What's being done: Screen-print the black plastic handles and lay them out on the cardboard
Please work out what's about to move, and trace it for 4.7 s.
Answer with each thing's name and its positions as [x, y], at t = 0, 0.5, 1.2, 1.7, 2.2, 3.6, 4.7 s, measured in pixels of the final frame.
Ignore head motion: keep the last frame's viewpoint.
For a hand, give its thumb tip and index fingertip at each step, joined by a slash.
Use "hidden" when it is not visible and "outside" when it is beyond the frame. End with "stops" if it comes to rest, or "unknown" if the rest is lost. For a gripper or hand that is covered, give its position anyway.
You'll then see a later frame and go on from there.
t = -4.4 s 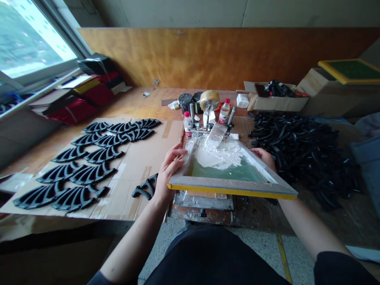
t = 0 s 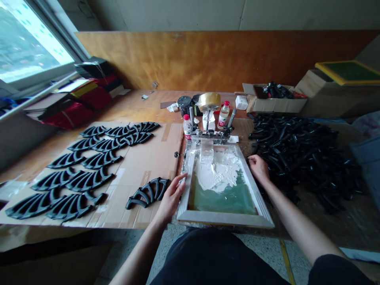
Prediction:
screen printing frame: [220, 182] [217, 181] [218, 182] [237, 147] [242, 145] stops
small squeegee: [207, 152] [206, 174] [209, 164] [212, 129] stops
fan of black plastic handles: [150, 192] [150, 192] [150, 192] [150, 192] [150, 192] [140, 178] [136, 152]
black plastic handle: [135, 201] [135, 201] [135, 201] [135, 201] [135, 201] [124, 181] hidden
black plastic handle: hidden hidden hidden [213, 179] [182, 191] [164, 186] [164, 186]
left hand: [184, 182]/[186, 175] [190, 189]/[189, 182] [190, 188]/[188, 181] [176, 143]/[187, 141] [182, 190]/[191, 194] [149, 187]/[146, 178] [143, 158]/[139, 154]
right hand: [243, 155]/[243, 153] [212, 176]/[210, 178] [209, 171]/[206, 166] [226, 168]/[229, 170] [190, 190]/[191, 192] [160, 181]/[161, 181] [187, 178]/[190, 178]

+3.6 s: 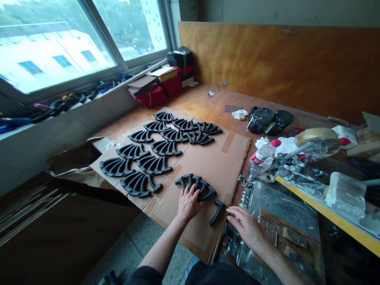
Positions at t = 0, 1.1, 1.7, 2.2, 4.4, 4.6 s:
fan of black plastic handles: [195, 186] [195, 153] [194, 152] [194, 152] hidden hidden
black plastic handle: hidden hidden hidden hidden outside [339, 278]
left hand: [202, 200]/[200, 189] [200, 163]/[197, 156] stops
right hand: [229, 216]/[226, 211] [261, 228]/[258, 224] [258, 231]/[255, 228] [258, 235]/[256, 231] outside [345, 283]/[337, 268]

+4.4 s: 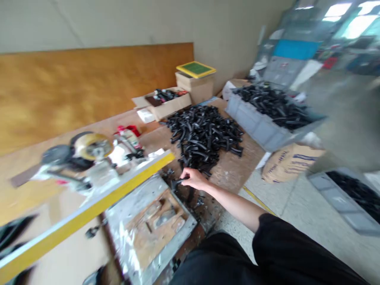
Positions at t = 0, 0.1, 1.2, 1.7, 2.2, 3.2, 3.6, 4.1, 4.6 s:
screen printing frame: [95, 202] [95, 202] [156, 218] [159, 214] [156, 218] [101, 199] [101, 199] [99, 204] [145, 228]
small squeegee: [102, 176] [102, 176] [102, 176] [140, 227] [143, 226] [102, 175] stops
black plastic handle: [180, 182] [163, 206] hidden hidden hidden [112, 258] outside outside outside
black plastic handle: hidden hidden hidden hidden hidden hidden [195, 181] [146, 227] hidden
right hand: [182, 184]/[180, 180] [168, 202]/[160, 203] [156, 176]/[153, 169] [148, 219]/[147, 226] [143, 229]/[139, 231] [166, 215]/[164, 218] [196, 181]/[194, 176] [153, 224]/[144, 228] [152, 185]/[145, 175]

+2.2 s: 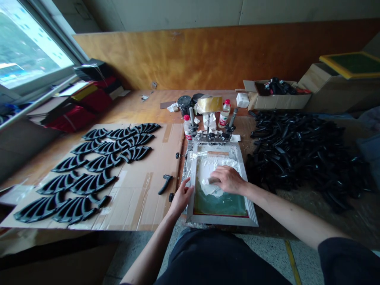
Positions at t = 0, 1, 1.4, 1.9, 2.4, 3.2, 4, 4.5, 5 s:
screen printing frame: [220, 182] [237, 147] [237, 147] [237, 149] [218, 183] [218, 183] [238, 146] stops
small squeegee: [214, 180] [211, 129] [211, 129] [211, 129] [211, 129] [214, 191] [210, 129] stops
black plastic handle: hidden [191, 180] [158, 181] [159, 185] stops
black plastic handle: hidden hidden [258, 185] [210, 181] hidden hidden [212, 180] [188, 184] [152, 189]
black plastic handle: hidden hidden hidden hidden hidden hidden hidden [245, 182] [209, 181]
left hand: [194, 186]/[191, 179] [189, 184]/[192, 190] [160, 187]/[157, 189] [179, 148]/[189, 146] [192, 187]/[189, 179] [193, 187]/[191, 180] [194, 164]/[199, 165] unknown
right hand: [213, 182]/[210, 180] [228, 188]/[224, 188] [257, 186]/[258, 180] [214, 184]/[207, 180] [232, 159]/[233, 148] [217, 187]/[213, 189] [218, 180]/[221, 180] [242, 184]/[247, 182] [217, 182]/[210, 180]

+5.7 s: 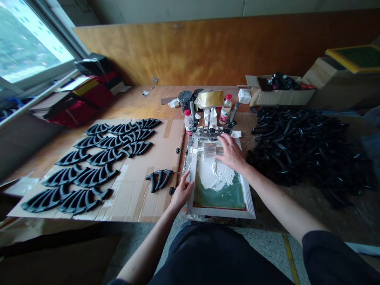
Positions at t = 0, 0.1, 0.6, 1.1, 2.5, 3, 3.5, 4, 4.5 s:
screen printing frame: [218, 176] [218, 176] [220, 177] [219, 177] [237, 141] [238, 138] [221, 178] stops
small squeegee: [210, 150] [209, 153] [221, 177] [209, 157] [212, 123] [212, 123] [212, 123] [210, 172] [215, 184]
black plastic handle: hidden hidden hidden hidden [257, 164] [209, 175] hidden hidden hidden
right hand: [218, 154]/[219, 141] [210, 159]/[210, 152] [222, 176]/[218, 180] [210, 162]/[205, 154] [258, 166]/[254, 161] [213, 176]/[207, 171] [249, 156]/[244, 153] [215, 172]/[213, 175] [219, 181]/[212, 182]

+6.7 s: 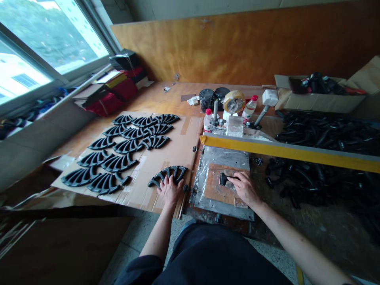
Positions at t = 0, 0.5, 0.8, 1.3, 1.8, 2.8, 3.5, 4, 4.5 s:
screen printing frame: [276, 148] [276, 148] [276, 148] [276, 148] [276, 148] [236, 183] [237, 184] [254, 175] [286, 150]
small squeegee: [235, 127] [235, 127] [235, 127] [235, 127] [235, 127] [233, 156] [239, 192] [255, 133] [255, 133]
fan of black plastic handles: [169, 176] [168, 175] [160, 165] [146, 155] [149, 157] stops
black plastic handle: [226, 179] [227, 179] [231, 180] [231, 180] [231, 180] hidden hidden hidden [219, 185]
left hand: [182, 181]/[173, 176] [177, 185]/[172, 178] [165, 177]/[162, 168] [153, 163]/[149, 157] [153, 172]/[147, 167] [210, 184]/[206, 173] [209, 183]/[206, 175] [203, 157]/[210, 159] [228, 185]/[237, 192]
right hand: [233, 181]/[227, 179] [218, 199]/[212, 194] [169, 183]/[167, 182] [166, 188]/[163, 176] [182, 185]/[180, 177] [229, 162]/[228, 151] [235, 188]/[229, 190] [279, 140]/[276, 138] [228, 185]/[227, 186]

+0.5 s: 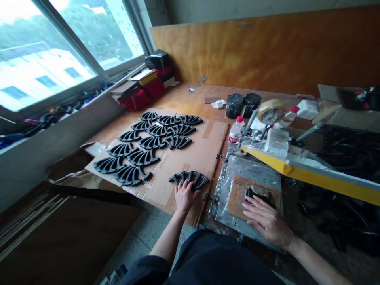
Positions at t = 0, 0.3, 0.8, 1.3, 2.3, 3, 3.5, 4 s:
screen printing frame: [309, 165] [309, 165] [309, 165] [309, 165] [264, 203] [269, 206] [320, 213] outside
small squeegee: [277, 142] [277, 142] [277, 142] [277, 142] [278, 178] [302, 232] [368, 173] [368, 173]
fan of black plastic handles: [189, 179] [183, 167] [169, 154] [172, 157] stops
black plastic handle: [254, 196] [259, 199] [259, 199] [259, 199] hidden hidden hidden [245, 202]
left hand: [198, 191]/[193, 183] [186, 180]/[184, 171] [175, 163]/[172, 156] [175, 173]/[170, 167] [239, 200]/[233, 185] [238, 199]/[232, 188] [250, 176]/[252, 177] [266, 209]/[272, 217]
right hand: [249, 221]/[241, 213] [193, 189]/[191, 188] [186, 192]/[183, 179] [206, 195]/[204, 185] [264, 180]/[264, 167] [271, 212]/[263, 212] [336, 167]/[330, 162] [260, 206]/[258, 207]

